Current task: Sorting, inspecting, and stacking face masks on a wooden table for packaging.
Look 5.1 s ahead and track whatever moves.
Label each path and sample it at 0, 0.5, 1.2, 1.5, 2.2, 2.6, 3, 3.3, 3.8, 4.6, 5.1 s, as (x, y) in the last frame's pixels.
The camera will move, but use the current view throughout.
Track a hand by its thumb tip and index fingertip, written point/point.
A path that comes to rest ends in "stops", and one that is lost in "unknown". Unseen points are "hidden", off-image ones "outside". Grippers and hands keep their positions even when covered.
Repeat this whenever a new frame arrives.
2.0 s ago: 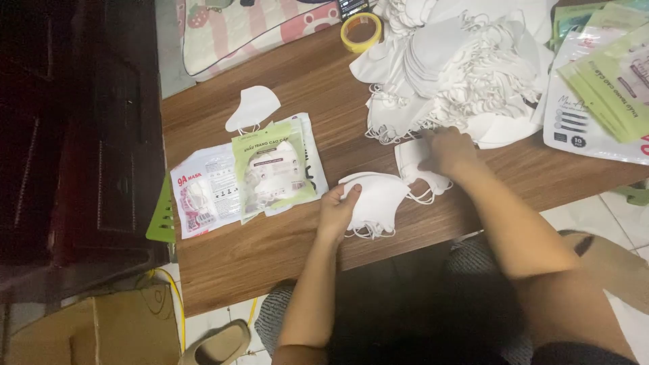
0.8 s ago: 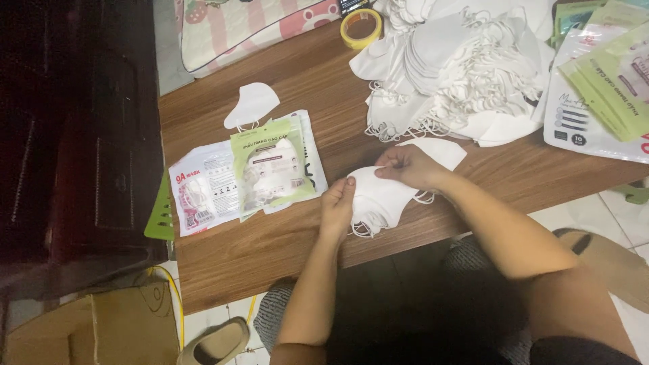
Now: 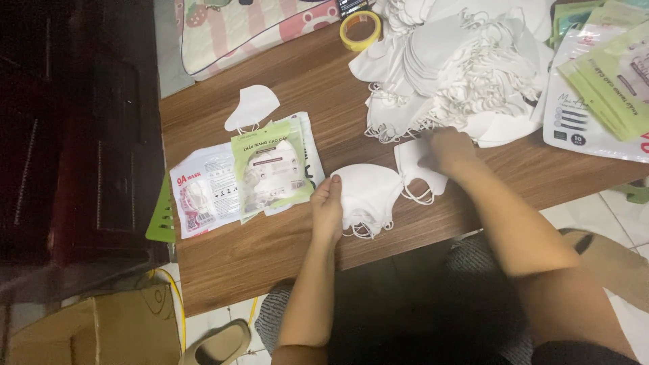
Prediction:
small bunch of white face masks: (396, 114) (396, 114) (396, 114) (396, 114) (396, 114) (396, 114) (396, 114) (396, 114) (396, 114) (396, 118) (399, 130)
white face mask: (418, 164) (416, 151) (425, 180) (384, 190) (373, 188) hidden hidden hidden hidden hidden hidden
white face mask: hidden hidden hidden (427, 161) (427, 161) (415, 165) (413, 148) (405, 158) (378, 194) (364, 188) hidden
right hand: (425, 161)/(425, 140) (427, 127)/(425, 120) (409, 148)/(408, 144) (382, 168)/(383, 162) (405, 151)/(404, 146) (423, 160)/(428, 147) (426, 137)/(426, 127) (413, 141)/(410, 137) (379, 178)/(380, 174) (409, 125)/(417, 115) (417, 119)/(422, 120)

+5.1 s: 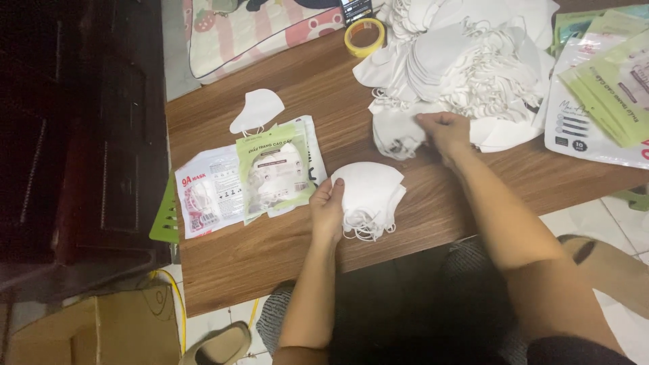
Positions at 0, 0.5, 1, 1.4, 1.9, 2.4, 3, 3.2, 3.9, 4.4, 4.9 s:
stack of white face masks: (368, 197) (368, 197) (371, 197) (372, 198) (370, 200) (373, 211) (376, 211) (376, 211) (370, 214) (374, 205) (375, 204)
small bunch of white face masks: (402, 129) (411, 141) (401, 148) stops
white face mask: hidden hidden (409, 139) (409, 141) (405, 139) (379, 183) (377, 205) hidden hidden hidden hidden
white face mask: hidden hidden hidden hidden hidden (400, 145) (400, 145) (392, 151) (366, 192) (364, 197) hidden
left hand: (337, 180)/(342, 177) (339, 180)/(343, 177) (342, 181)/(345, 178) (342, 182)/(346, 179) (344, 185)/(339, 170) (342, 186)/(346, 179) (348, 195)/(351, 193) (351, 195)/(353, 193) (340, 190)/(342, 186) stops
right hand: (419, 118)/(424, 120) (432, 134)/(435, 122) (423, 143)/(427, 119) (428, 134)/(427, 124) (430, 120)/(425, 116) (394, 157)/(393, 159) (415, 155)/(423, 131) (416, 154)/(422, 135) (391, 175)/(392, 172) (388, 173)/(390, 170) (441, 147)/(436, 131)

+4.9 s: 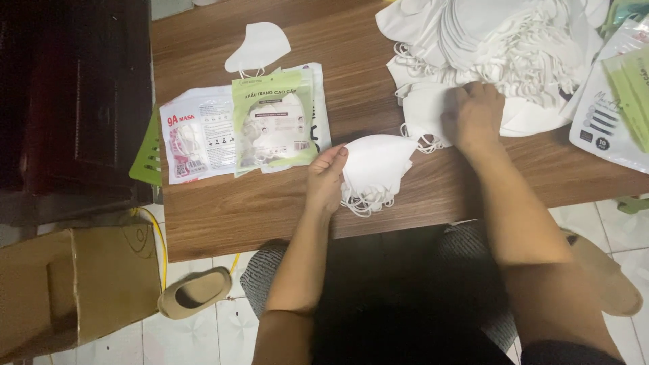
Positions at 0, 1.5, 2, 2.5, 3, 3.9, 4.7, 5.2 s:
white face mask: (428, 113) (375, 160) (375, 164) hidden hidden hidden hidden hidden
white face mask: hidden (435, 110) (435, 110) (433, 111) (434, 112) (395, 148) (381, 175) hidden
white face mask: hidden hidden hidden hidden hidden (443, 96) (429, 113) (432, 105)
left hand: (343, 151)/(346, 146) (340, 150)/(343, 145) (342, 152)/(341, 138) (357, 163)/(359, 152) (356, 164)/(359, 151) (353, 151)/(354, 149) (354, 158)/(355, 159) (354, 155)/(357, 152)
right hand: (456, 116)/(454, 96) (383, 151)/(389, 148) (445, 118)/(457, 89) (463, 114)/(461, 96) (466, 110)/(465, 99) (404, 133)/(410, 123) (455, 114)/(461, 97) (458, 103)/(462, 94)

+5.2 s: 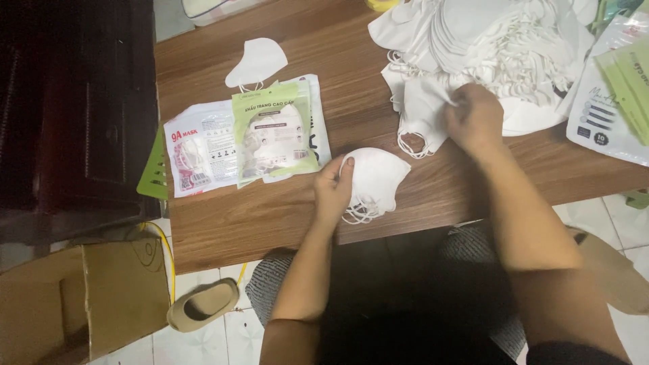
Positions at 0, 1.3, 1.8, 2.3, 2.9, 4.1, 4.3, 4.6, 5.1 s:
white face mask: (426, 109) (370, 170) (373, 173) hidden hidden hidden hidden hidden hidden
white face mask: hidden (434, 112) (422, 119) (424, 111) (373, 171) (375, 170) hidden hidden hidden
white face mask: hidden hidden hidden hidden (433, 113) (422, 124) stops
left hand: (350, 161)/(353, 158) (333, 157)/(344, 156) (333, 157)/(344, 156) (334, 156)/(342, 155) (337, 157)/(345, 155) (344, 159)/(348, 154) stops
right hand: (450, 106)/(454, 97) (378, 156)/(382, 142) (453, 125)/(446, 102) (443, 99)/(447, 94) (381, 151)/(383, 146) (450, 115)/(441, 105) (449, 118)/(443, 110) (443, 128)/(445, 110) (439, 130)/(446, 112)

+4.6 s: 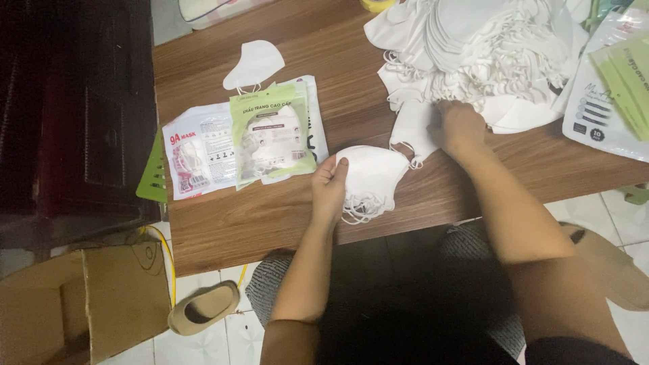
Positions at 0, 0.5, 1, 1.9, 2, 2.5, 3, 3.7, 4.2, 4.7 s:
stack of white face masks: (370, 179) (370, 179) (371, 180) (374, 184) (375, 184) (375, 184) (373, 180) (381, 177) (364, 191) (409, 130)
thin stack of white face masks: hidden hidden hidden hidden hidden hidden hidden hidden (316, 154) (344, 164)
white face mask: (416, 129) (416, 129) (416, 131) (376, 174) (375, 176) (376, 177) hidden hidden hidden hidden
white face mask: hidden hidden hidden (429, 123) (429, 123) (416, 133) (411, 117) (379, 169) hidden hidden
left hand: (341, 161)/(345, 156) (342, 160)/(346, 156) (342, 161)/(345, 156) (345, 159)/(347, 155) (345, 159)/(347, 157) (347, 163)/(349, 159) (339, 159)/(343, 153) (346, 159)/(347, 155) (282, 152)/(286, 149) (305, 153)/(310, 149)
right hand: (439, 128)/(441, 110) (435, 130)/(442, 113) (433, 130)/(436, 121) (379, 162)/(379, 148) (377, 156)/(379, 148) (428, 138)/(438, 111) (435, 102)/(436, 96) (387, 135)/(386, 139) (358, 193)/(366, 151) (423, 134)/(430, 95)

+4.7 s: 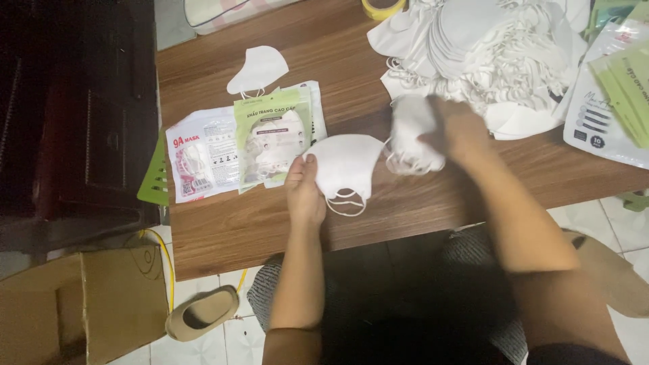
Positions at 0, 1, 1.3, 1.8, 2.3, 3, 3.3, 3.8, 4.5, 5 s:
stack of white face masks: (416, 135) (448, 110) stops
thin stack of white face masks: (345, 167) (367, 174) (363, 171) (359, 175) (372, 178) (349, 173) (363, 174) (373, 173) (372, 173) (363, 173)
white face mask: hidden (436, 108) (438, 107) (384, 168) (377, 177) hidden hidden hidden hidden hidden
white face mask: hidden hidden hidden (447, 112) (447, 112) (387, 151) (369, 168) (375, 171) hidden hidden
white face mask: hidden hidden hidden hidden hidden hidden (446, 110) (446, 110) (435, 117) (413, 136)
left hand: (306, 157)/(311, 152) (336, 161)/(341, 158) (336, 161)/(340, 158) (335, 161)/(340, 156) (340, 162)/(347, 158) (324, 158)/(331, 155) (325, 155)/(337, 154) (356, 166)/(350, 147) (358, 170)/(362, 159) (358, 163)/(356, 159)
right hand: (424, 139)/(430, 100) (462, 109)/(457, 90) (460, 96)/(464, 90) (391, 148)/(393, 140) (381, 158)/(382, 151) (414, 131)/(413, 127) (393, 149)/(394, 147) (385, 154)/(386, 147) (463, 108)/(456, 97) (427, 121)/(432, 112)

